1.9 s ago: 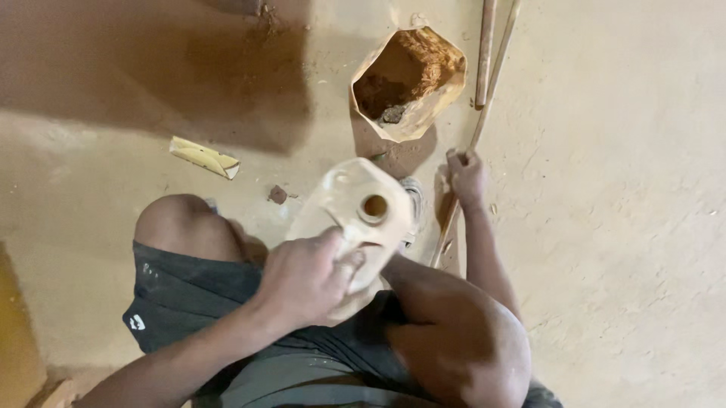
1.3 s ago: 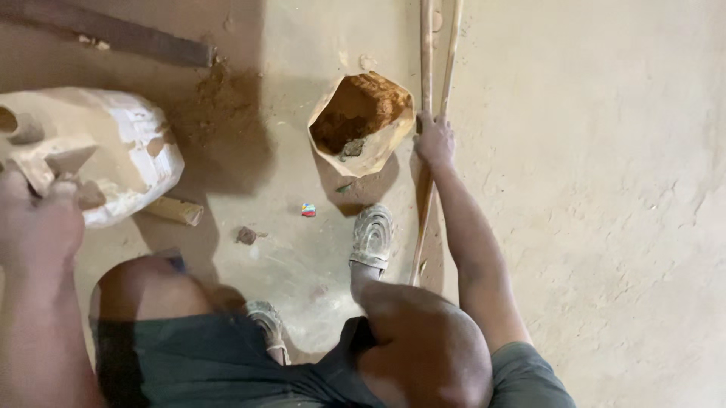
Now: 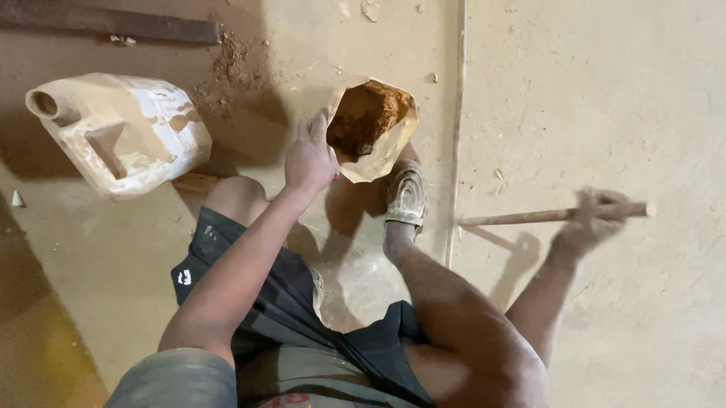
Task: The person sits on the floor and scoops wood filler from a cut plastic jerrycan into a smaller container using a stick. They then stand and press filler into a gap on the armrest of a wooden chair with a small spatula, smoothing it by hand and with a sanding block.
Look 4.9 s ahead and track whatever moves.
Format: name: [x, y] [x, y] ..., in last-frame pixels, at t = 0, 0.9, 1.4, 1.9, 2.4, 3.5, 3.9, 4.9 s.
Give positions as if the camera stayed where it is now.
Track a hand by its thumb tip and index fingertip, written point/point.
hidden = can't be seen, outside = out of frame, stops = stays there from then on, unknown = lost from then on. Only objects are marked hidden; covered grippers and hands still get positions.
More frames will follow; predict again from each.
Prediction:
cut plastic container of wood filler: [370, 128] [409, 138] [419, 126] [430, 117] [437, 106] [450, 90] [453, 91] [466, 77]
thick wooden stirring stick: [556, 215] [461, 149] [490, 110] [527, 68] [519, 54] [531, 38] [545, 28] [583, 15]
left hand: [328, 145]/[322, 104] [368, 163]/[369, 109] [376, 150]/[379, 95] [390, 138]/[398, 80] [397, 125]/[406, 64] [410, 110]/[422, 45] [412, 108]/[426, 44] [424, 93]/[439, 28]
right hand: [597, 188]/[607, 197] [431, 120]/[437, 136] [455, 93]/[469, 115] [483, 36]/[490, 55] [487, 22]/[498, 44] [500, 6]/[515, 30] outside/[521, 19] outside/[558, 6]

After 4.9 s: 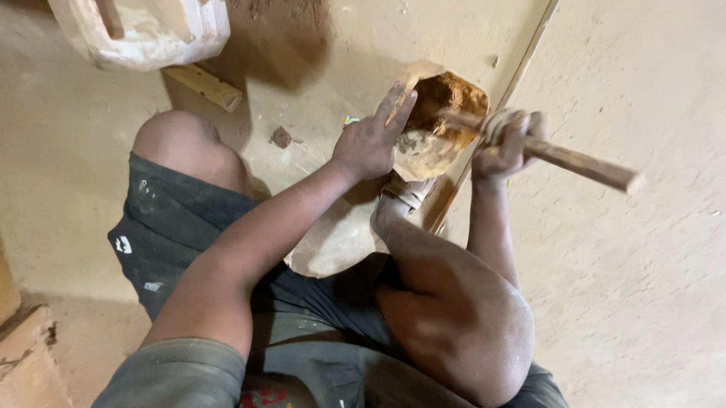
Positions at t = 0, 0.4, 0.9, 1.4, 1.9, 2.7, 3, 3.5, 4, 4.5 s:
cut plastic container of wood filler: [439, 119] [450, 115] [458, 115] [461, 117] [463, 116] [474, 112] [472, 111] [475, 107] [477, 108] [483, 101]
thick wooden stirring stick: [538, 148] [541, 152] [531, 153] [524, 169] [545, 154] [557, 140] [545, 134] [567, 151] [610, 161] [586, 138]
left hand: [384, 139]/[414, 85] [393, 138]/[427, 83] [398, 135]/[431, 82] [401, 141]/[435, 87] [401, 141]/[436, 85] [411, 136]/[449, 81] [410, 134]/[447, 80] [418, 129]/[443, 74] [427, 133]/[449, 78] [434, 124]/[454, 70]
right hand: [528, 100]/[521, 130] [536, 101]/[528, 128] [518, 100]/[511, 117] [522, 134]/[503, 150] [526, 106]/[520, 127] [528, 101]/[534, 127] [518, 100]/[524, 116] [537, 108]/[539, 126] [567, 101]/[563, 121] [565, 96]/[566, 119]

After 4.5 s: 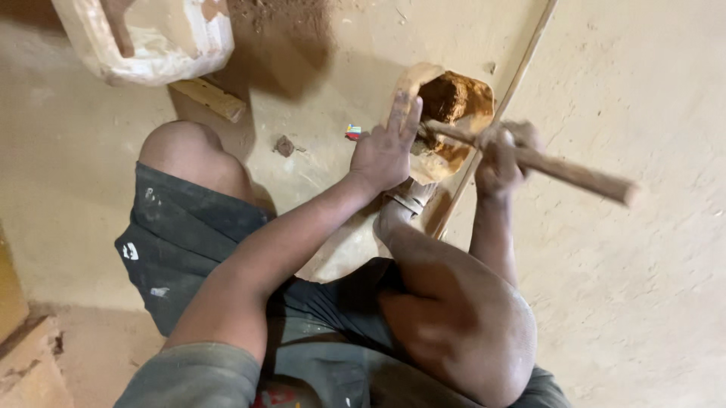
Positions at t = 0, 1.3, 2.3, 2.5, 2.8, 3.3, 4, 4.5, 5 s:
cut plastic container of wood filler: [445, 121] [450, 119] [455, 114] [434, 108] [460, 74] [465, 99] [468, 111] [485, 121] [490, 122]
thick wooden stirring stick: [528, 159] [543, 162] [534, 163] [561, 175] [567, 184] [573, 144] [568, 150] [614, 161] [630, 179]
left hand: [401, 144]/[414, 94] [403, 145]/[415, 92] [410, 144]/[414, 90] [411, 150]/[382, 99] [478, 225]/[464, 181] [427, 107]/[424, 38] [425, 101]/[449, 34] [444, 109]/[481, 45] [446, 111]/[491, 48]
right hand: [506, 120]/[509, 141] [507, 122]/[505, 139] [512, 127]/[512, 149] [552, 146]/[546, 160] [549, 163]/[545, 166] [559, 102]/[548, 116] [549, 98]/[546, 123] [562, 115]/[565, 125] [597, 123]/[582, 140]

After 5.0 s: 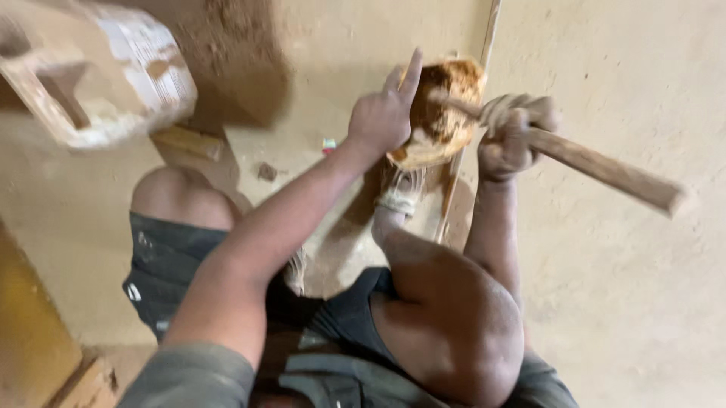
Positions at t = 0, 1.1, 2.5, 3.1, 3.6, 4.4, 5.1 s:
cut plastic container of wood filler: [437, 111] [431, 110] [434, 109] [456, 109] [456, 112] [465, 105] [472, 98]
thick wooden stirring stick: [556, 148] [507, 150] [502, 145] [523, 155] [514, 186] [527, 162] [556, 155]
left hand: [394, 109]/[418, 41] [388, 100]/[421, 36] [391, 89]/[427, 32] [424, 83]/[464, 31] [425, 89]/[462, 36] [431, 88]/[474, 19] [438, 77]/[481, 11]
right hand: [510, 98]/[505, 117] [486, 85]/[482, 93] [452, 103]/[459, 114] [502, 87]/[507, 105] [490, 134]/[489, 136] [493, 106]/[492, 116] [510, 93]/[508, 112]

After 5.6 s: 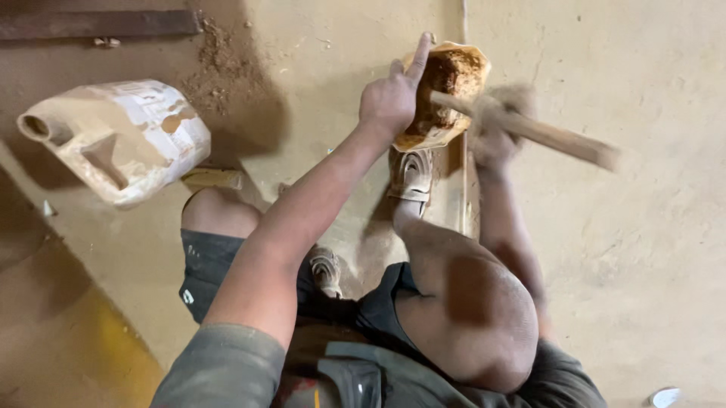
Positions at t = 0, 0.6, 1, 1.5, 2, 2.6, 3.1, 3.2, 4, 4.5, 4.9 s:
cut plastic container of wood filler: [442, 95] [446, 87] [448, 86] [413, 91] [409, 87] [413, 86] [413, 84] [413, 83] [425, 63] stops
thick wooden stirring stick: [522, 127] [514, 97] [560, 116] [528, 89] [542, 124] [512, 122] [446, 137] [462, 139] [475, 124] [489, 104] [522, 101]
left hand: [405, 79]/[430, 14] [409, 71]/[432, 6] [410, 77]/[428, 7] [382, 124]/[363, 58] [391, 132]/[348, 69] [397, 129]/[349, 59] [391, 128]/[357, 64] [392, 118]/[353, 56] [283, 170]/[276, 139] [223, 219]/[212, 214] [238, 213]/[200, 217]
right hand: [487, 76]/[497, 90] [490, 57]/[488, 68] [625, 138]/[707, 125] [486, 100]/[489, 97] [542, 168]/[543, 167] [496, 160]/[491, 161] [458, 177]/[487, 164] [471, 170]/[473, 169] [496, 154]/[488, 154] [503, 164]/[517, 153] [529, 106]/[547, 92]

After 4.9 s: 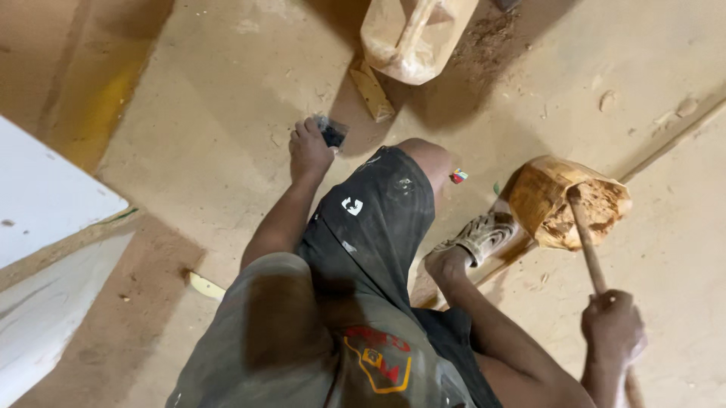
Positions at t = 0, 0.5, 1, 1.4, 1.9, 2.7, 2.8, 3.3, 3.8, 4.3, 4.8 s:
cut plastic container of wood filler: [569, 204] [569, 204] [569, 204] [569, 204] [569, 204] [569, 204] [569, 204] [560, 214] [550, 216] [558, 221] [564, 222]
thick wooden stirring stick: [601, 289] [629, 289] stops
dark flat scraper blade: [331, 133] [330, 131] [503, 207] [491, 187] [526, 222] [501, 271] [538, 265] hidden hidden hidden hidden
grey metal scraper blade: hidden [347, 142] [538, 236] [576, 252] [540, 253] [476, 257] [502, 224] hidden hidden hidden hidden
left hand: [338, 146]/[311, 118] [333, 115]/[324, 115] [500, 203]/[531, 171] [493, 175]/[492, 145] [520, 213]/[520, 210] [501, 241]/[485, 245] [526, 213]/[503, 214] [536, 192]/[512, 197] [517, 215]/[498, 214] [530, 224]/[510, 223] [531, 227]/[518, 230]
right hand: [591, 290]/[605, 293] [646, 246]/[655, 245] [562, 255]/[560, 231] [587, 279]/[600, 265] [528, 252]/[545, 229] [515, 274]/[525, 256] [542, 269]/[550, 267] [570, 240]/[572, 245] [530, 217]/[529, 215] [524, 215]/[523, 205] [535, 215]/[535, 217]

